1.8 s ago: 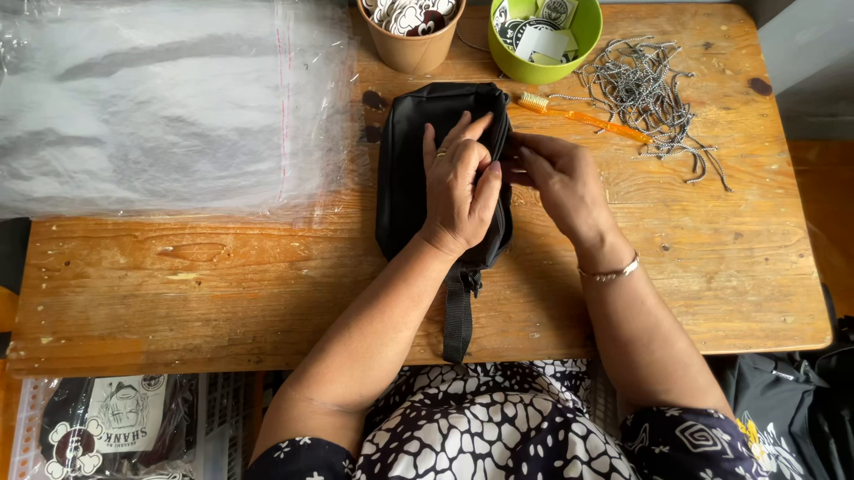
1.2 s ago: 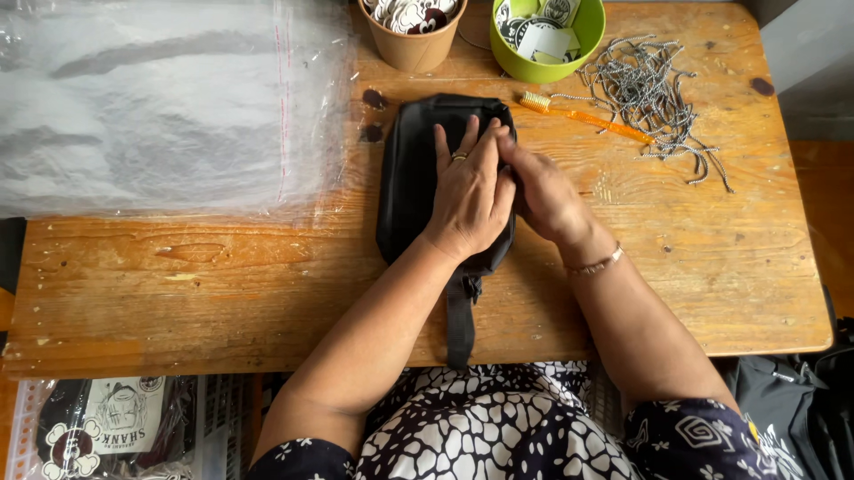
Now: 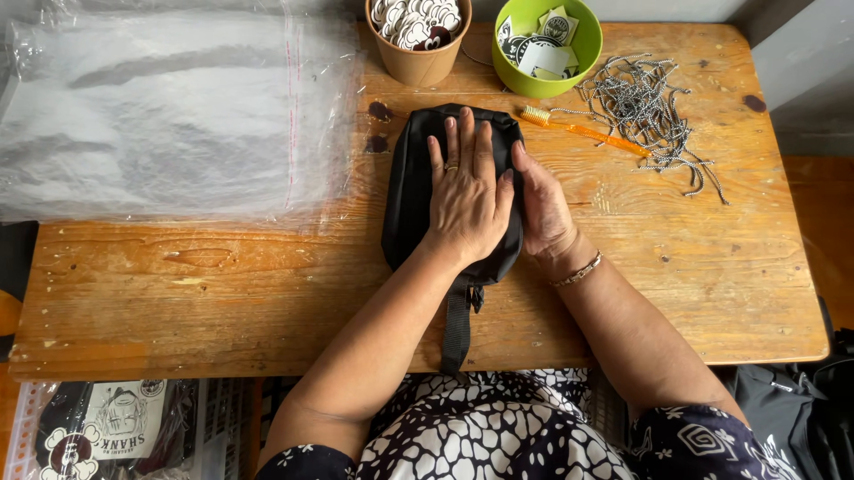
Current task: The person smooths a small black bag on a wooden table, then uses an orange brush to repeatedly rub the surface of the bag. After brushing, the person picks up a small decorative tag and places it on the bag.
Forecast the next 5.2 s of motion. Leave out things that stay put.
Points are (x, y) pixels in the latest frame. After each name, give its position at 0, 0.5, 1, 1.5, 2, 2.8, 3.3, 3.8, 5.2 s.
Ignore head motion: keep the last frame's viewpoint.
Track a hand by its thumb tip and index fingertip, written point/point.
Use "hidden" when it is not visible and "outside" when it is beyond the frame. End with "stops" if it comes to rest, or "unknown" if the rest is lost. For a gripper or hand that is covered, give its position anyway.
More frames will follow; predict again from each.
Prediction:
small black zip bag with white printed patch: (452, 195) (453, 198) (451, 194) (457, 195) (458, 193) (468, 177) (458, 173) (480, 212) (480, 240)
left hand: (509, 174)/(485, 124) (500, 176)/(489, 125) (485, 180)/(472, 129) (490, 195)/(473, 146) (498, 196)/(488, 149) (511, 160)/(488, 131) (473, 210)/(487, 154) (428, 128)/(444, 117) (459, 174)/(464, 143)
right hand: (513, 133)/(470, 138) (487, 147)/(467, 168) (489, 165)/(495, 161) (503, 182)/(538, 135) (510, 173)/(533, 144) (520, 151)/(532, 139) (490, 146)/(526, 75) (538, 146)/(550, 129) (557, 134)/(530, 157)

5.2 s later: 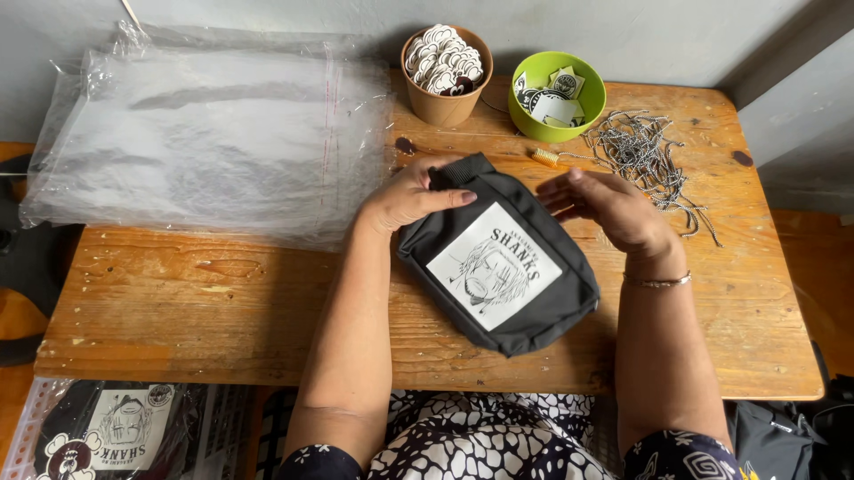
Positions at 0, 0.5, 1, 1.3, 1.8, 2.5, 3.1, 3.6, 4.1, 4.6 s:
small black zip bag with white printed patch: (496, 261) (477, 241) (446, 243) (444, 241) (450, 240) (455, 244) (441, 243) stops
left hand: (480, 201)/(486, 174) (458, 155)/(435, 122) (520, 220)/(489, 209) (478, 191)/(472, 199) (469, 187)/(469, 188) (482, 200)/(480, 201) (497, 211)/(483, 212) (493, 209)/(479, 211) (499, 207)/(485, 209) (484, 201)/(493, 194)
right hand: (569, 170)/(543, 191) (495, 177)/(501, 160) (504, 175)/(503, 182) (516, 200)/(517, 200) (484, 255)/(481, 278) (521, 200)/(527, 208) (495, 216)/(492, 217) (503, 190)/(505, 200) (498, 212)/(492, 220) (502, 239)/(501, 239)

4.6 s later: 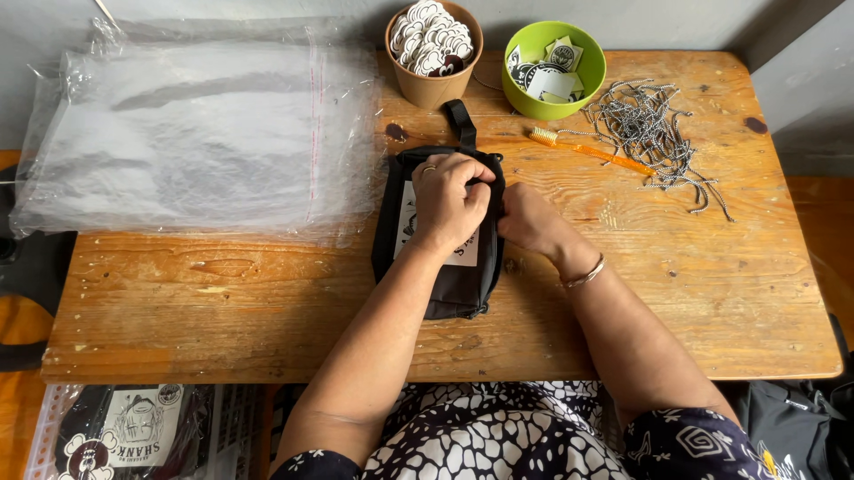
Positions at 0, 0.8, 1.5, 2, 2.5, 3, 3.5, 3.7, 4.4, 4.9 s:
small black zip bag with white printed patch: (439, 232) (436, 228) (448, 223) (449, 220) (452, 218) (457, 218) (467, 220) (470, 215) (477, 212) (483, 211)
orange toothbrush: (592, 152) (592, 152) (592, 152) (592, 152) (588, 150) (587, 143) (559, 154) (533, 161) (553, 168) (559, 158)
left hand: (480, 187)/(488, 180) (480, 184)/(472, 178) (495, 179)/(476, 152) (503, 205)/(484, 162) (504, 206)/(484, 159) (514, 205)/(495, 160) (500, 230)/(461, 182) (508, 231)/(452, 182) (498, 253)/(421, 172) (506, 247)/(445, 167)
right hand: (501, 225)/(500, 224) (457, 234)/(450, 211) (473, 202)/(466, 192) (494, 179)/(487, 161) (583, 155)/(578, 143) (582, 150)/(580, 141) (554, 164)/(553, 141) (538, 172)/(532, 154) (560, 172)/(564, 161) (567, 160)/(571, 159)

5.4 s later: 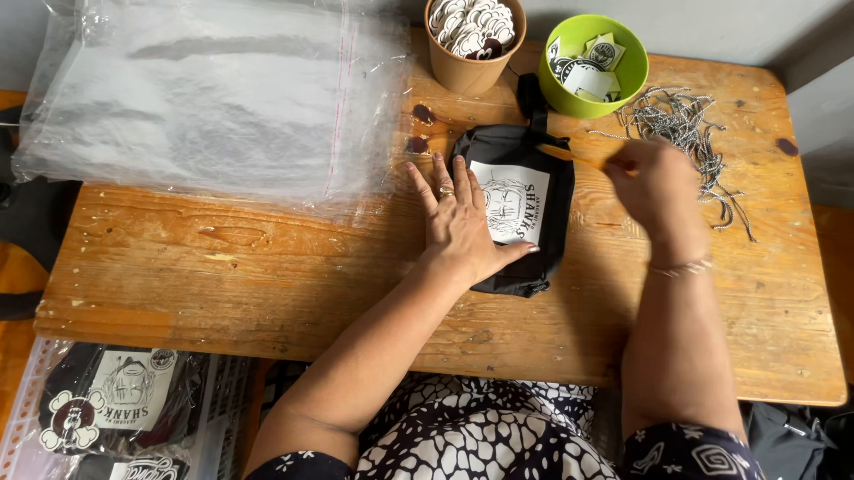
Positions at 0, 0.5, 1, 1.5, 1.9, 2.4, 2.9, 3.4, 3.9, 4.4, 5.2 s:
small black zip bag with white printed patch: (507, 209) (499, 215) (497, 215) (494, 214) (489, 214) (489, 214) (491, 213) (492, 202) stops
orange toothbrush: (596, 163) (566, 150) (559, 144) (593, 147) (587, 225) (578, 222) (551, 192) (599, 148) (509, 249) (504, 224) (591, 223)
left hand: (531, 246)/(469, 174) (530, 231)/(459, 188) (527, 230)/(468, 169) (534, 233)/(466, 144) (522, 241)/(468, 149) (514, 245)/(467, 153) (514, 245)/(471, 154) (518, 221)/(477, 150) (498, 180)/(495, 167) (487, 171)/(492, 164) (516, 267)/(502, 164)
right hand: (606, 169)/(611, 162) (574, 156)/(578, 151) (563, 150)/(566, 145) (600, 165)/(604, 159) (595, 226)/(590, 232) (578, 224)/(574, 213) (556, 197)/(556, 185) (604, 158)/(610, 147) (511, 241)/(506, 243) (500, 227)/(498, 219) (603, 224)/(599, 219)

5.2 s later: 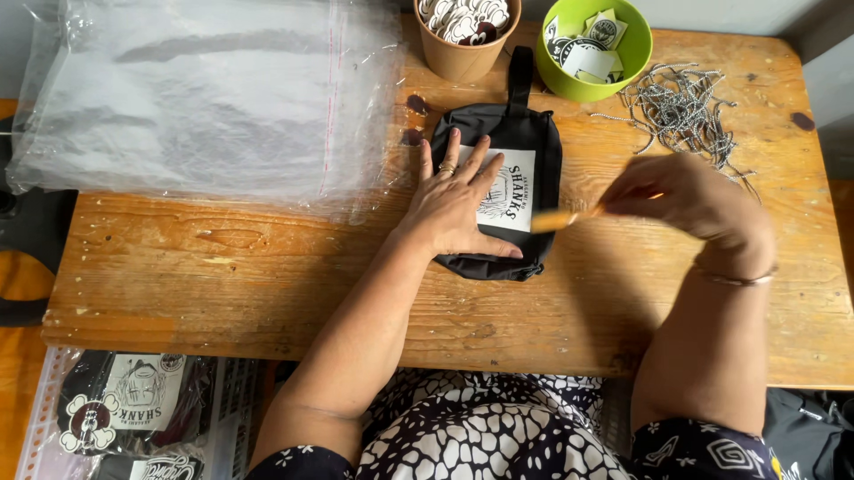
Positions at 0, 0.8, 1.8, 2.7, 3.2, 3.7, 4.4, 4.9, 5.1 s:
small black zip bag with white printed patch: (494, 192) (494, 194) (499, 197) (503, 196) (497, 196) (489, 191) (491, 187) (511, 182) (510, 184)
orange toothbrush: (594, 212) (553, 191) (518, 141) (568, 146) (586, 152) (582, 146) (529, 155) (525, 217) (510, 199)
left hand: (519, 259)/(501, 153) (524, 265)/(487, 149) (526, 272)/(488, 168) (528, 268)/(485, 153) (527, 261)/(477, 146) (517, 256)/(466, 149) (434, 121)/(457, 123) (475, 146)/(474, 133) (465, 139)/(471, 131)
right hand: (608, 212)/(603, 206) (563, 194)/(559, 179) (534, 147)/(521, 141) (592, 153)/(575, 145) (607, 158)/(593, 149) (591, 150)/(589, 136) (541, 163)/(535, 153) (537, 212)/(530, 214) (509, 196)/(507, 196)

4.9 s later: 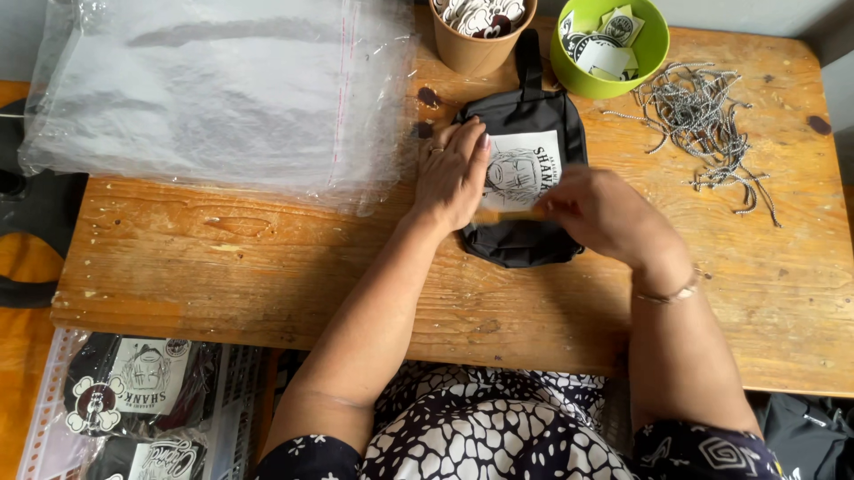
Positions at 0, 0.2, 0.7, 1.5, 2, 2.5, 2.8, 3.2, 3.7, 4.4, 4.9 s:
small black zip bag with white printed patch: (520, 177) (519, 180) (520, 177) (521, 177) (525, 175) (507, 172) (506, 175) (500, 174) (498, 178) stops
orange toothbrush: (534, 213) (519, 194) (515, 210) (515, 203) (529, 225) (597, 198) (649, 167) (503, 125) (478, 130) (471, 146) (507, 125)
left hand: (485, 141)/(484, 127) (475, 133)/(482, 125) (470, 127)/(482, 123) (479, 129)/(488, 130) (509, 182)/(490, 136) (468, 182)/(493, 163) (520, 226)/(500, 150) (542, 232)/(532, 172) stops
right hand: (546, 209)/(539, 210) (518, 192)/(516, 192) (521, 212)/(515, 212) (516, 206)/(510, 208) (539, 225)/(532, 223) (614, 201)/(606, 193) (670, 172)/(652, 167) (510, 133)/(502, 126) (492, 141)/(479, 134) (477, 159)/(482, 152) (530, 135)/(515, 133)

